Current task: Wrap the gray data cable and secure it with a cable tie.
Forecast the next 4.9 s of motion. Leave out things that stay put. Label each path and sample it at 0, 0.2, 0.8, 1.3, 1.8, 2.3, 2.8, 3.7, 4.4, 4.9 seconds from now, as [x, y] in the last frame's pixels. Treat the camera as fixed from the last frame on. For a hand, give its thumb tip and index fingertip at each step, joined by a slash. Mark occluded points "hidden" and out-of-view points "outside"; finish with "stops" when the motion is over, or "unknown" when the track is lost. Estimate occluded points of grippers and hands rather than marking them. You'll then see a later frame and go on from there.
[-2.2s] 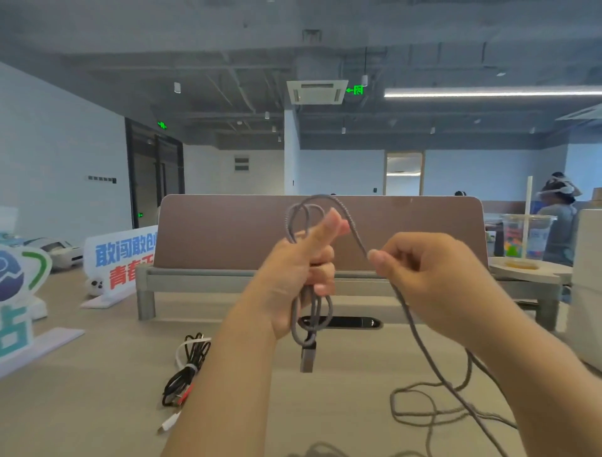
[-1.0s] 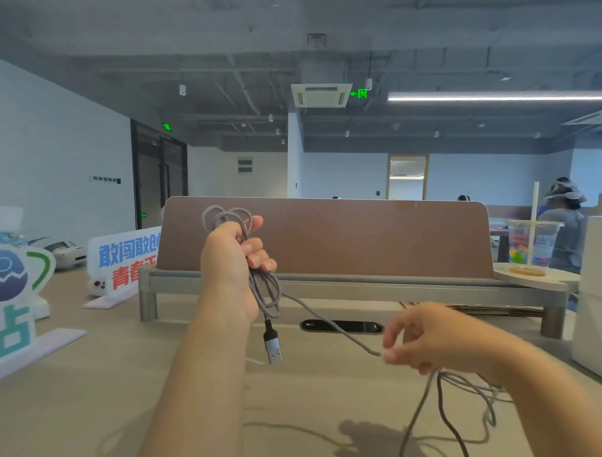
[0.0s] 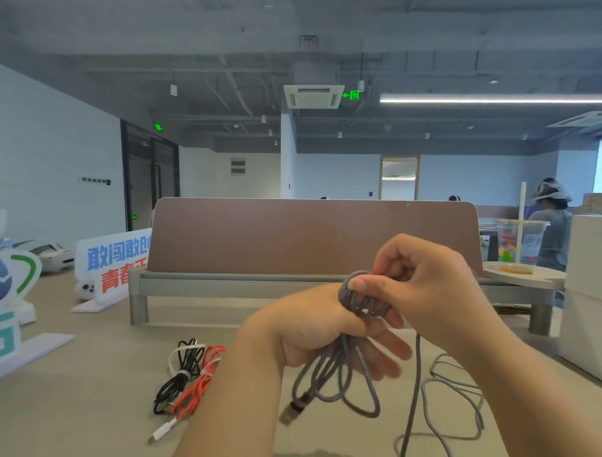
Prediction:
gray braided data cable: [340, 353] [304, 325] [308, 280] [267, 301] [321, 334] [315, 279] [305, 319] [316, 271] [330, 355] [305, 265]
left hand: [380, 326]/[400, 325] [353, 262]/[357, 277] [278, 231]/[296, 239] [276, 228]/[289, 255] [375, 298]/[370, 307] [322, 229]/[345, 235] [343, 247]/[347, 273] [303, 217]/[334, 222] [391, 340]/[383, 333] [298, 205]/[340, 212]
right hand: [351, 278]/[374, 277] [372, 269]/[381, 293] [338, 294]/[347, 323] [395, 279]/[381, 289] [374, 262]/[387, 278] [339, 284]/[349, 331] [387, 294]/[381, 294] [355, 266]/[368, 308] [330, 310]/[369, 271] [346, 247]/[348, 282]

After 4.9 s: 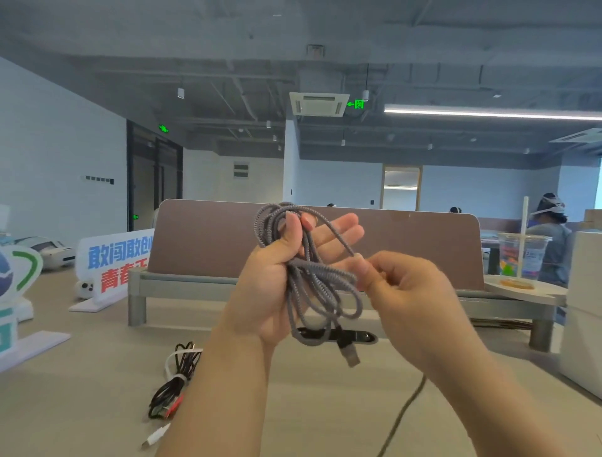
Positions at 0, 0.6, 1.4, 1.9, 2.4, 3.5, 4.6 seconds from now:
gray braided data cable: [309, 273] [282, 294] [300, 278] [255, 288] [345, 376] [335, 366] [261, 294]
left hand: [304, 213]/[345, 222] [301, 231]/[290, 262] [300, 219]/[323, 229] [249, 234]/[251, 256] [411, 359]/[404, 369] [419, 354]/[403, 352] [252, 238]/[248, 254]
right hand: [350, 257]/[351, 291] [384, 287]/[390, 298] [376, 255]/[378, 296] [373, 310]/[404, 337] [368, 300]/[393, 293] [354, 310]/[386, 293] [368, 345]/[371, 357]

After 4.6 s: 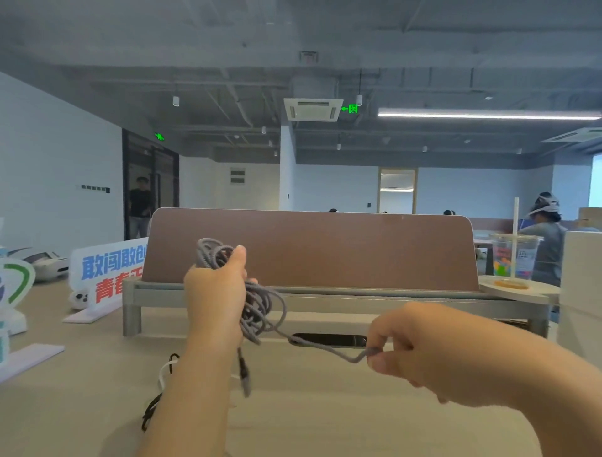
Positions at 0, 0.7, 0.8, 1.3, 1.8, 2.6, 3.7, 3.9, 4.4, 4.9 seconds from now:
gray braided data cable: [251, 302] [328, 344] [335, 329] [353, 340] [353, 373] [523, 455] [459, 435] [456, 433] [439, 402] [316, 287]
white cable tie: hidden hidden hidden hidden hidden hidden outside [525, 453] [472, 450] [297, 261]
left hand: [243, 246]/[239, 262] [384, 315]/[394, 316] [382, 293]/[381, 297] [395, 303]/[396, 313] [400, 359]/[393, 359] outside/[512, 440] outside/[442, 456] [459, 456]/[442, 456] [468, 429]/[441, 427] [332, 322]/[310, 329]
right hand: [358, 351]/[361, 362] [374, 260]/[384, 281] [375, 262]/[382, 281] [389, 292]/[377, 297] [359, 294]/[369, 314] [522, 423]/[531, 445] outside outside [483, 439]/[492, 455] [327, 292]/[327, 298]

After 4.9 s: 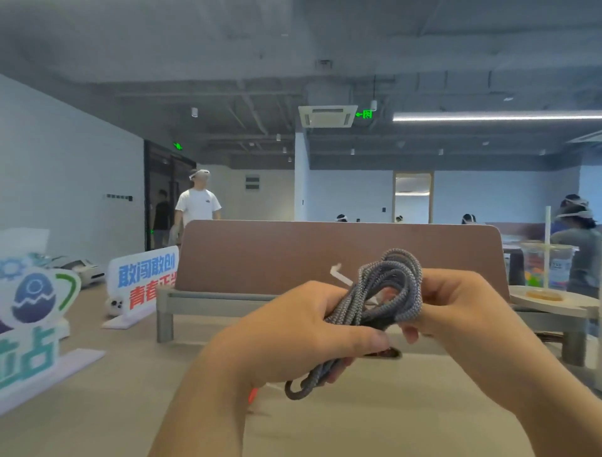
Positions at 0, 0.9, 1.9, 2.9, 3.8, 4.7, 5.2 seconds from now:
gray braided data cable: [367, 306] [390, 317] [399, 337] [369, 328] [355, 289] [142, 400] [263, 426]
white cable tie: [346, 280] [381, 281] [395, 303] [365, 319] [343, 311] [148, 362] [266, 388]
bundled black cable: [211, 394] [211, 394] [211, 394] [211, 394] [211, 394] [211, 394] [291, 422]
bundled red cable: [252, 396] [252, 396] [252, 396] [252, 396] [252, 396] [252, 396] [312, 405]
left hand: [386, 341]/[363, 346] [408, 325]/[390, 327] [407, 348]/[394, 330] [383, 317]/[384, 323] [357, 310]/[372, 285] [147, 381]/[160, 392] [267, 413]/[289, 428]
right hand: [376, 310]/[378, 317] [405, 266]/[397, 266] [392, 297]/[394, 310] [405, 307]/[402, 317] [343, 314]/[355, 351] [271, 403]/[269, 411] [302, 421]/[300, 398]

